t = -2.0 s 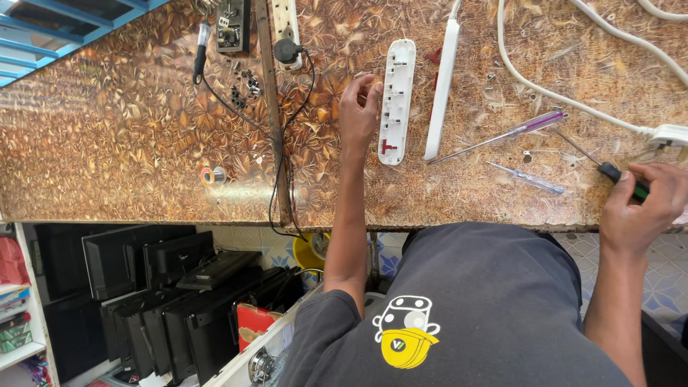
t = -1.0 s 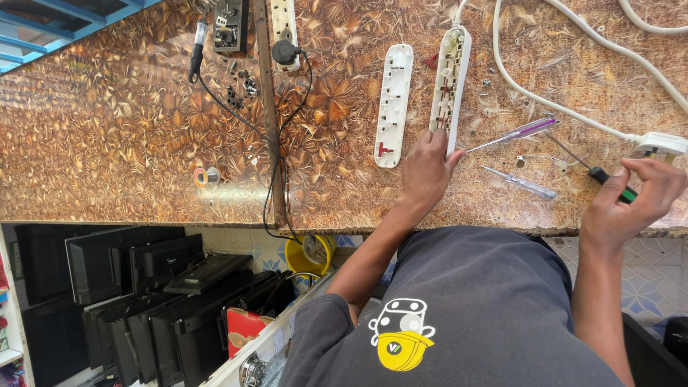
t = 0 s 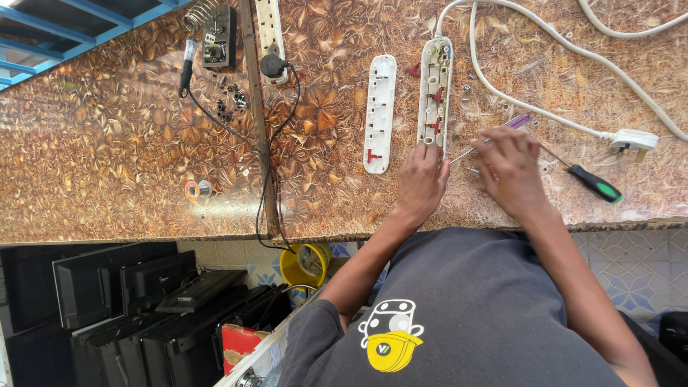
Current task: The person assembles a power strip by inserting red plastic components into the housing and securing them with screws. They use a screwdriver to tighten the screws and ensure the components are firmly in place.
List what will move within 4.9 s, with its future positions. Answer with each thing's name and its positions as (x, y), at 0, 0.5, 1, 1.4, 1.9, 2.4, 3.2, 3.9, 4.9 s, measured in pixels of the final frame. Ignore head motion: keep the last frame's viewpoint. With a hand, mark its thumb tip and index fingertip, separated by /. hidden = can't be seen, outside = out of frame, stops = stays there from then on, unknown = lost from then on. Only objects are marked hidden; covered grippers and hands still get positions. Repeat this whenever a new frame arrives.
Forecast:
white power strip base with cord: (434, 102) (426, 108) (427, 114) (426, 113) (427, 115) (427, 124) stops
red T-shaped plastic shutter: (435, 96) (435, 96) (435, 96) (435, 96) (422, 111) (421, 114) (418, 120) (418, 119) (421, 145)
purple-handled screwdriver: (501, 131) (511, 141) (516, 137) (520, 150) stops
small clear tester screwdriver: (476, 171) (479, 187) (509, 181) (517, 186) stops
left hand: (445, 160)/(440, 159) (425, 165)/(425, 162) (423, 175)/(425, 170) (423, 173)/(423, 171) (425, 175)/(424, 175) (417, 203)/(413, 197) (415, 202)/(412, 197) (413, 201)/(412, 198) (407, 196)/(410, 192)
right hand: (476, 160)/(473, 146) (484, 166)/(485, 168) (452, 145)/(458, 135) (423, 122)/(433, 104) (431, 120)/(437, 109) (435, 124)/(437, 109) (441, 127)/(441, 110) (441, 122)/(441, 117) (444, 136)/(436, 129)

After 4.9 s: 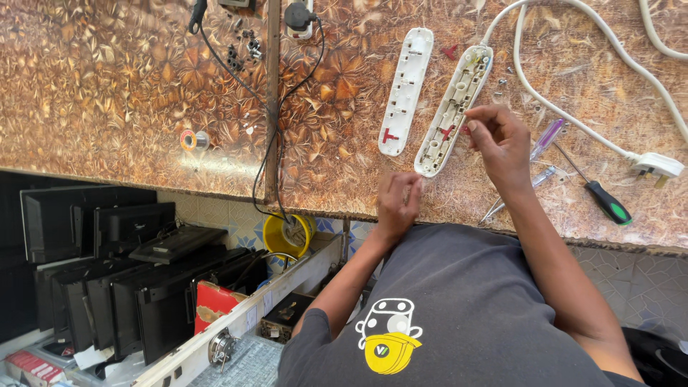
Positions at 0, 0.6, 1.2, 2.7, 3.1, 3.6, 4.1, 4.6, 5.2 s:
white power strip cover: (405, 91) (397, 92) (434, 113) (439, 117) (439, 117) (442, 114) (442, 123) (455, 141) (465, 152)
white power strip base with cord: (454, 111) (450, 112) (531, 79) (518, 31) (523, 22) (533, 31) stops
red T-shaped plastic shutter: (467, 128) hidden hidden hidden (572, 141) (571, 161) (574, 165) (559, 164) (548, 165)
left hand: (419, 182)/(423, 177) (409, 107)/(379, 82) (445, 124)/(404, 94) (454, 46)/(465, 6) (461, 54)/(456, 15) (446, 103)/(464, 86) (429, 144)/(449, 110) (456, 160)/(454, 127) (465, 171)/(461, 137)
right hand: (474, 125)/(467, 116) (433, 179)/(425, 175) (531, 138)/(522, 133) (554, 108)/(548, 100) (563, 140)/(562, 126) (563, 161)/(563, 148) (569, 165)/(573, 150) (556, 164)/(564, 158) (545, 166)/(551, 162)

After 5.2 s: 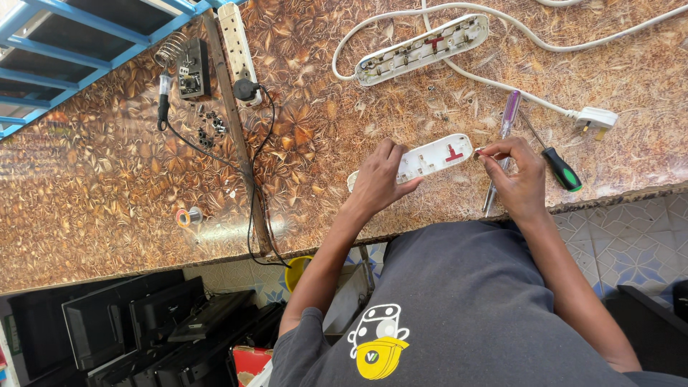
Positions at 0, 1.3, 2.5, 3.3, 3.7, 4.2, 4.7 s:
white power strip cover: (411, 164) (421, 167) (428, 170) (427, 171) (424, 176) stops
red T-shaped plastic shutter: (483, 155) (465, 163) (456, 187) (474, 177) (494, 173) (494, 173) (483, 162)
left hand: (418, 180)/(405, 152) (432, 184)/(417, 153) (439, 188)/(424, 155) (436, 190)/(422, 157) (435, 190)/(424, 159) (433, 192)/(424, 160) (431, 190)/(417, 161)
right hand: (481, 156)/(485, 151) (469, 167)/(470, 160) (456, 193)/(455, 193) (486, 176)/(473, 167) (500, 170)/(499, 163) (499, 169)/(495, 165) (487, 165)/(487, 155)

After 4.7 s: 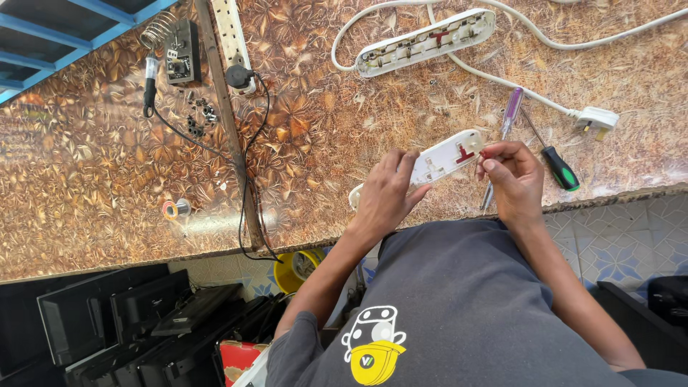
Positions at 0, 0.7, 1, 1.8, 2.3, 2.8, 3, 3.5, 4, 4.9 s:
red T-shaped plastic shutter: (483, 159) (473, 140) hidden hidden hidden hidden hidden hidden hidden hidden
right hand: (486, 162)/(487, 152) (476, 134)/(478, 116) (457, 113)/(459, 107) (454, 111)/(444, 107) (443, 114)/(445, 111) (428, 132)/(431, 132) (422, 159)/(427, 159) (424, 163)/(430, 165) (430, 168)/(423, 160) (430, 169)/(423, 159)

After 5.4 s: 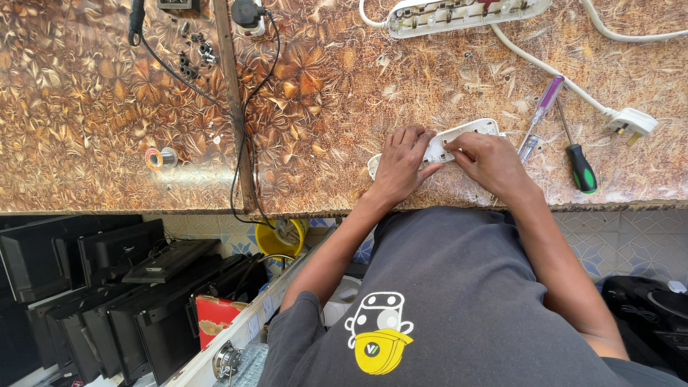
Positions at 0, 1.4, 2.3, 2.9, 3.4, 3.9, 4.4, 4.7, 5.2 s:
red T-shaped plastic shutter: hidden (496, 161) (460, 172) (463, 167) (457, 171) (453, 169) (447, 149) stops
left hand: (441, 166)/(433, 134) (447, 167)/(434, 133) (459, 171)/(459, 165) (454, 163)/(461, 168) (450, 164)/(457, 167) (449, 166)/(454, 164) (434, 156)/(438, 150) (439, 159)/(438, 152) (444, 161)/(441, 154)
right hand: (454, 150)/(448, 146) (499, 158)/(491, 134) (456, 186)/(455, 158) (473, 169)/(464, 163) (459, 176)/(456, 165) (459, 174)/(459, 169) (451, 154)/(454, 155) stops

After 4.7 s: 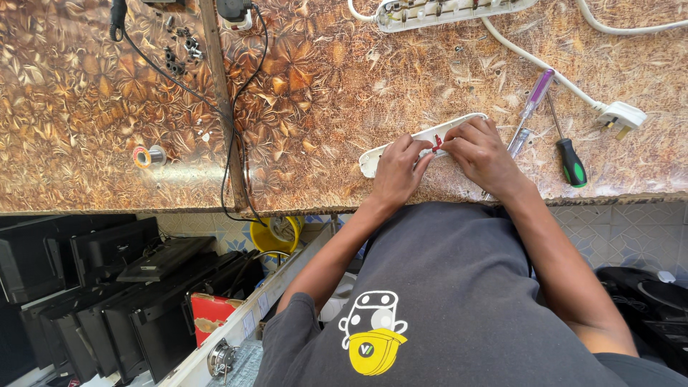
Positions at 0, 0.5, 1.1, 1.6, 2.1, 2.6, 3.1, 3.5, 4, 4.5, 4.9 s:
right hand: (443, 147)/(444, 150) (443, 148)/(445, 151) (443, 144)/(440, 142) (446, 146)/(443, 140) (442, 145)/(438, 133) (443, 143)/(442, 137) stops

